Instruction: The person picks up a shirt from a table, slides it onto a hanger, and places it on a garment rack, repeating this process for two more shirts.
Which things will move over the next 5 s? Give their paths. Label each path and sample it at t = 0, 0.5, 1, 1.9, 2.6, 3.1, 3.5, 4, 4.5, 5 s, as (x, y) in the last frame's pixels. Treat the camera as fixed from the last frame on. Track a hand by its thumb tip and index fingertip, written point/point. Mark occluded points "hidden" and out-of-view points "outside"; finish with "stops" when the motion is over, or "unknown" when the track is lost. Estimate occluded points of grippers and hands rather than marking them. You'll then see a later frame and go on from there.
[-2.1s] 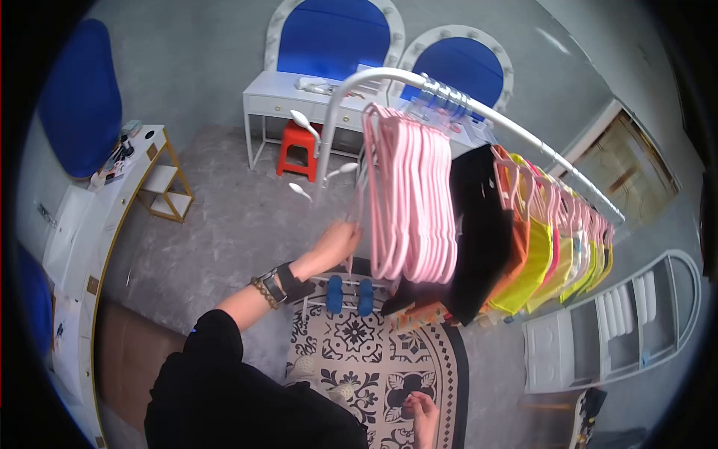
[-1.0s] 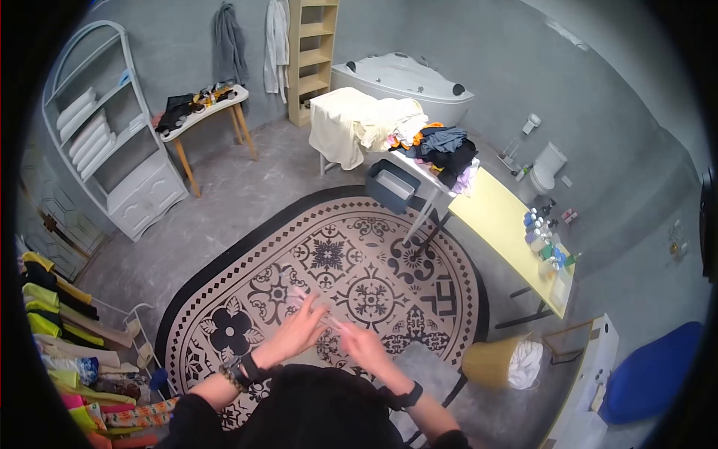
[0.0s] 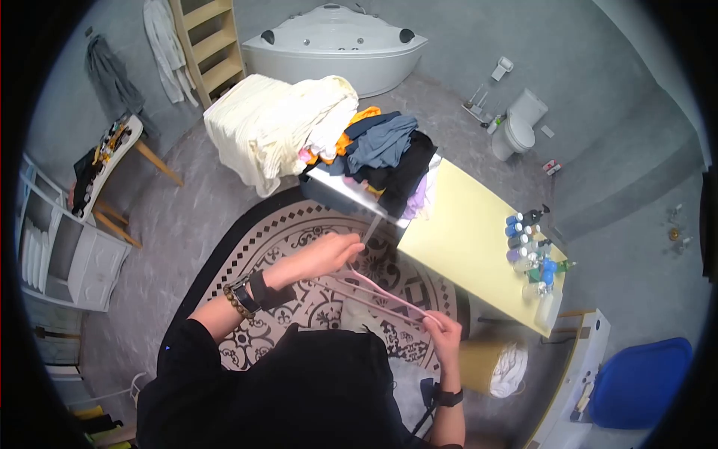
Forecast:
pink hanger: (379, 293) (471, 170) (433, 146) (468, 211) (425, 106) (359, 114) (288, 160) (138, 275) (79, 350) (96, 374)
blue-gray T-shirt: (381, 144) (381, 144) (381, 144) (392, 136) (394, 109) (357, 175) (256, 263) (138, 373) (124, 429) (130, 439)
left hand: (361, 248)/(352, 253) (450, 163)/(449, 176) (440, 143)/(438, 155) (387, 134)/(383, 129) (388, 68)/(394, 64) (331, 166)/(322, 162) (168, 281)/(181, 299) (111, 417)/(120, 413) unknown
right hand: (424, 320)/(422, 315) (445, 218)/(457, 198) (428, 189)/(444, 178) (473, 221)/(467, 224) (415, 130)/(421, 108) (367, 127)/(365, 127) (285, 157)/(293, 163) (119, 251)/(130, 264) (61, 339)/(69, 341) (83, 371)/(86, 370)

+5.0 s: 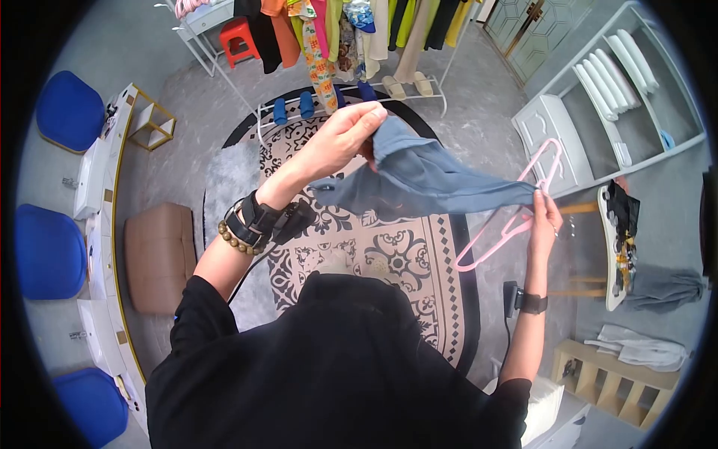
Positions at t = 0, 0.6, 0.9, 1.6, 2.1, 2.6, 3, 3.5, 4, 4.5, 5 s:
pink hanger: (517, 210) (438, 137) (435, 162) (433, 186) (494, 235) (469, 240) (412, 232) (407, 219) (404, 215) (393, 218) (396, 209)
blue-gray T-shirt: (421, 180) (407, 123) (403, 107) (424, 180) (443, 188) (348, 181) (310, 175) (338, 176) (307, 169) (306, 183) (323, 189)
left hand: (386, 111)/(382, 135) (419, 77)/(436, 76) (385, 54)/(400, 49) (390, 217)/(396, 201) (365, 162)/(352, 159) (378, 159)/(380, 152) (338, 156)/(345, 148) (337, 171)/(345, 155) (319, 154)/(324, 142) (315, 174)/(322, 163) (337, 177)/(342, 167)
right hand: (539, 192)/(533, 190) (409, 209)/(428, 193) (420, 189)/(421, 193) (475, 161)/(465, 155) (551, 220)/(541, 206) (485, 241)/(486, 232) (422, 239)/(420, 230) (427, 224)/(423, 215) (425, 223)/(419, 214) (411, 222)/(404, 213) (404, 211)/(401, 199)

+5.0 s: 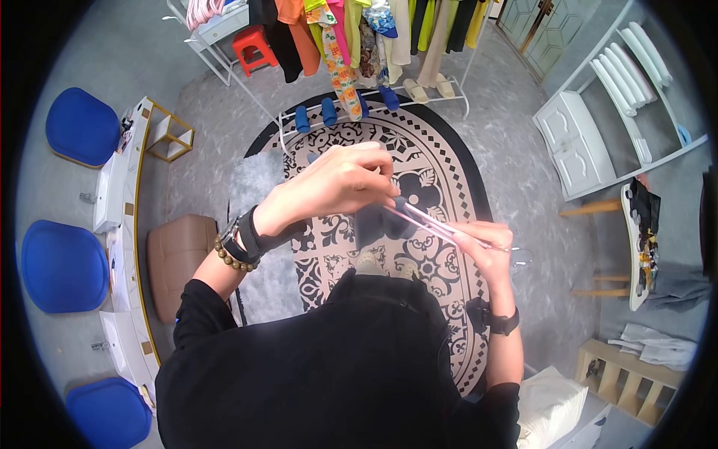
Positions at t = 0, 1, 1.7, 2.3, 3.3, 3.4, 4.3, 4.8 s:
pink hanger: (444, 232) (451, 230) (463, 178) (491, 161) (478, 141) (463, 140) (419, 153) (375, 156)
blue-gray T-shirt: (379, 222) (383, 232) (393, 199) (376, 212) (380, 196) (386, 202) (439, 199) (369, 199)
left hand: (388, 204)/(393, 193) (400, 208)/(405, 197) (401, 169)/(409, 163) (415, 150)/(421, 144) (398, 145)/(402, 141) (388, 143)/(393, 139) (347, 152)/(356, 143) (325, 167)/(329, 164)
right hand: (453, 234)/(449, 222) (452, 224)/(447, 214) (491, 200)/(505, 186) (401, 229)/(393, 200) (404, 213)/(408, 205) (428, 213)/(430, 204) (541, 221)/(554, 188) (513, 197)/(522, 157)

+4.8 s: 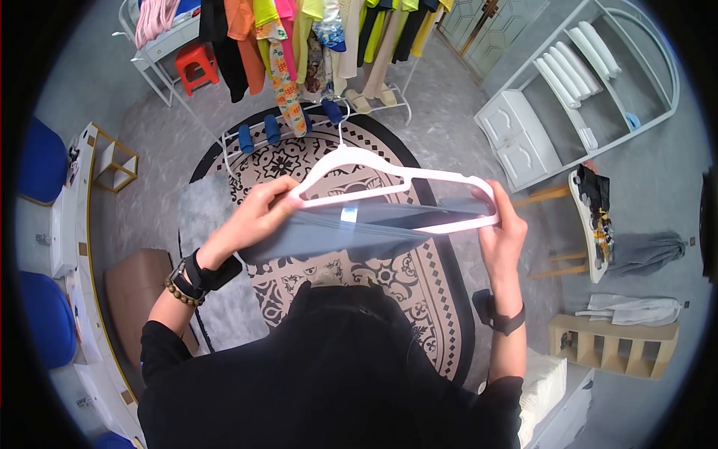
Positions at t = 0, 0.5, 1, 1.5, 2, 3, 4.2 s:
pink hanger: (350, 189) (271, 189) (246, 129) (251, 65) (194, 64) (191, 48) (194, 51)
blue-gray T-shirt: (348, 232) (283, 232) (279, 137) (267, 68) (191, 78) (184, 64) (207, 58)
left hand: (298, 203)/(300, 198) (245, 189)/(236, 193) (213, 145)/(203, 142) (240, 76)/(232, 74) (186, 71)/(179, 72) (161, 64)/(162, 49) (191, 52)/(195, 47)
right hand: (482, 213)/(490, 177) (405, 194)/(396, 156) (365, 99)/(367, 88) (329, 40)/(324, 35) (210, 64)/(207, 45) (215, 44)/(216, 41) (255, 30)/(257, 27)

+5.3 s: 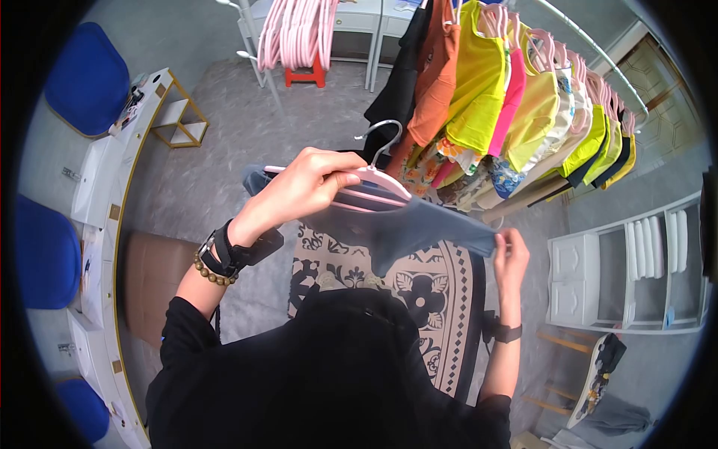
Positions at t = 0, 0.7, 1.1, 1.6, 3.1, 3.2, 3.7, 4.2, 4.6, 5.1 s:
pink hanger: (365, 191) (392, 163) (362, 18) outside hidden hidden hidden hidden hidden hidden
blue-gray T-shirt: (387, 228) (361, 208) (368, 127) (358, 62) hidden hidden hidden hidden hidden hidden
left hand: (356, 178)/(365, 169) (307, 154)/(300, 113) (280, 200)/(286, 171) (232, 237)/(235, 215) outside outside outside outside outside outside
right hand: (500, 233)/(501, 236) (455, 233)/(449, 231) (434, 106)/(416, 64) (385, 19)/(383, 17) outside outside outside outside outside outside

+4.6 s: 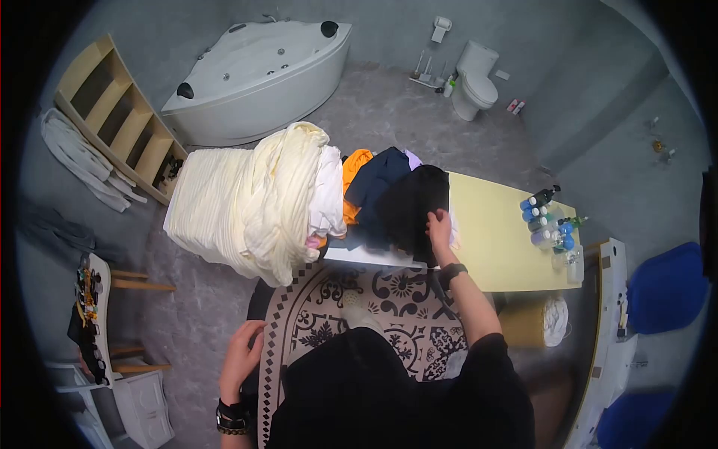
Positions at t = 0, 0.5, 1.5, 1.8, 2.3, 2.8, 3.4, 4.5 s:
black T-shirt with orange lettering: (413, 209) (376, 201) (408, 222) (431, 233) (441, 270) (440, 419) outside hidden
left hand: (261, 336)/(263, 325) (318, 247)/(310, 209) (373, 195)/(381, 183) (410, 204)/(394, 210) (405, 205)/(391, 215) (472, 344)/(451, 344) outside outside
right hand: (427, 212)/(430, 212) (366, 221)/(368, 212) (437, 240)/(433, 180) (475, 233)/(466, 231) (490, 322)/(498, 310) outside unknown

